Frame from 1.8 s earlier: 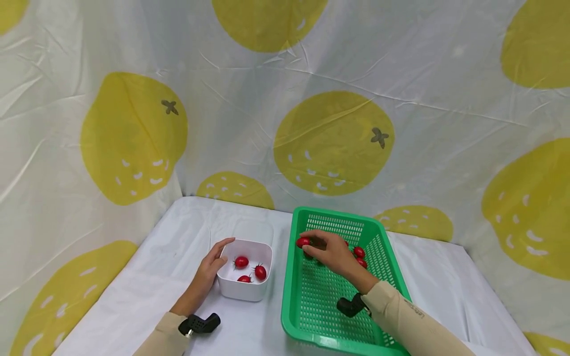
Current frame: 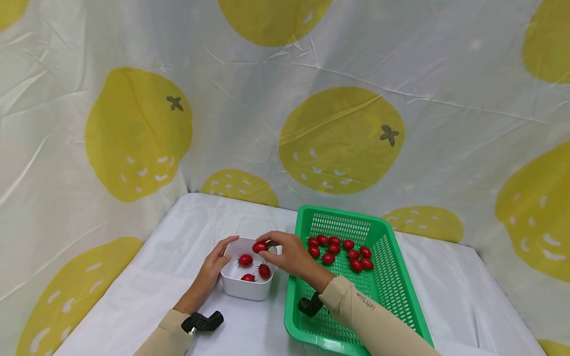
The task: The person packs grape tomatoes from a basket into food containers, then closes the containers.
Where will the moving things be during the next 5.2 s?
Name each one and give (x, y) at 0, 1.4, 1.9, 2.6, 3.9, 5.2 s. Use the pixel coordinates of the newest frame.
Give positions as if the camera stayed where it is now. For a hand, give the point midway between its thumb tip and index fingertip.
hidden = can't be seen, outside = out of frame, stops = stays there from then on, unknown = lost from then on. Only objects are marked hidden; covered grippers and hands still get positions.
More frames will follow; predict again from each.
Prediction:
red grape tomato: (259, 247) (245, 270) stops
right hand: (263, 249) (276, 242) (305, 240) (327, 242) (329, 266) (325, 265)

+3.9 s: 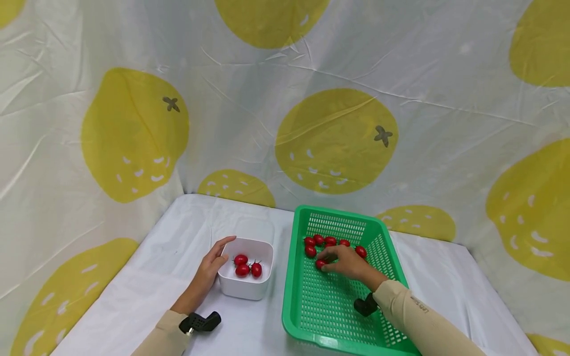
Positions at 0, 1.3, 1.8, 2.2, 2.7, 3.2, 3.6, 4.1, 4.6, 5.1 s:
red grape tomato: (321, 264) (316, 261) (316, 254) (312, 238) (292, 236) (275, 240) (265, 244) (255, 245) (255, 250) (254, 251)
right hand: (325, 265) (321, 264) (323, 255) (320, 241) (298, 239) (281, 242) (270, 244) (260, 247) (258, 252) (259, 253)

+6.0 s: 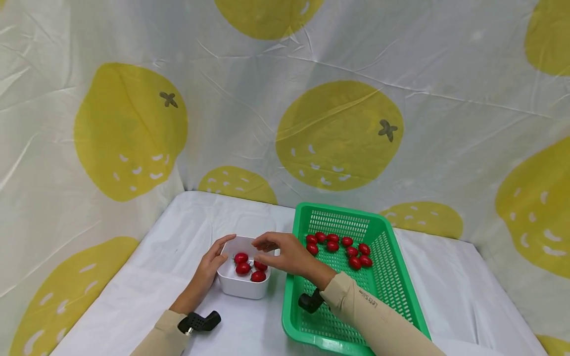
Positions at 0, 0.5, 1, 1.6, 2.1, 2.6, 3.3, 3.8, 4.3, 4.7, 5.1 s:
right hand: (259, 253) (259, 251) (271, 248) (300, 239) (314, 235) (318, 241) (316, 250) (317, 254) (315, 260) (314, 258) (314, 249)

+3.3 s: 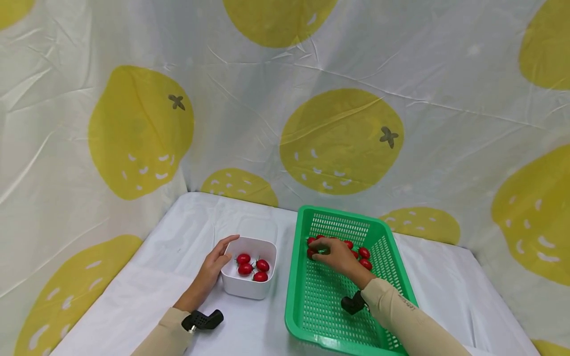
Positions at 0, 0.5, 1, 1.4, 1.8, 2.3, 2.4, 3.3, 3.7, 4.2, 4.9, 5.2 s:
red grape tomato: (312, 252) (313, 256) (312, 260) (311, 258) (312, 250) (312, 242) (313, 240) (308, 225) (297, 224) (284, 227) (264, 236) (261, 239)
right hand: (318, 252) (318, 256) (316, 262) (315, 259) (315, 251) (317, 242) (318, 241) (312, 225) (302, 225) (290, 229) (270, 236) (265, 239)

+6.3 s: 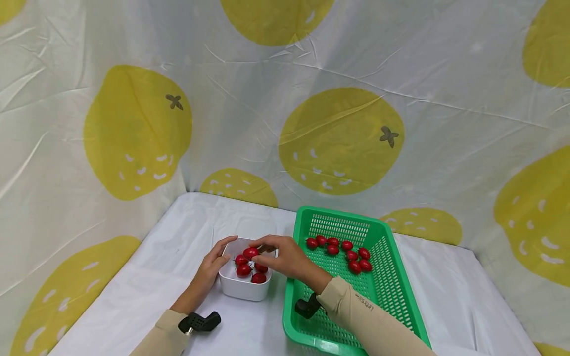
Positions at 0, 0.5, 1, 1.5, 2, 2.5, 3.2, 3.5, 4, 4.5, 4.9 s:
right hand: (257, 253) (256, 254) (257, 254) (259, 247) (271, 244) (292, 238) (312, 231) (315, 233) (315, 238) (312, 245) (309, 249)

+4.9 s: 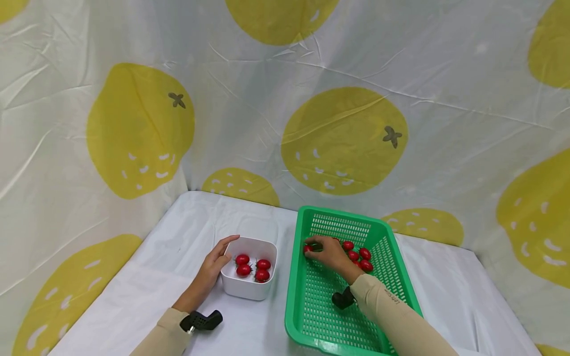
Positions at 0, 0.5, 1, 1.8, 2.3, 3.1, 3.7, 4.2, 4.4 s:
red grape tomato: (307, 249) (308, 250) (308, 252) (313, 240) (317, 238) (311, 231) (295, 230) (276, 234) (271, 237)
right hand: (311, 249) (312, 251) (312, 252) (317, 241) (322, 239) (315, 232) (298, 231) (279, 235) (274, 238)

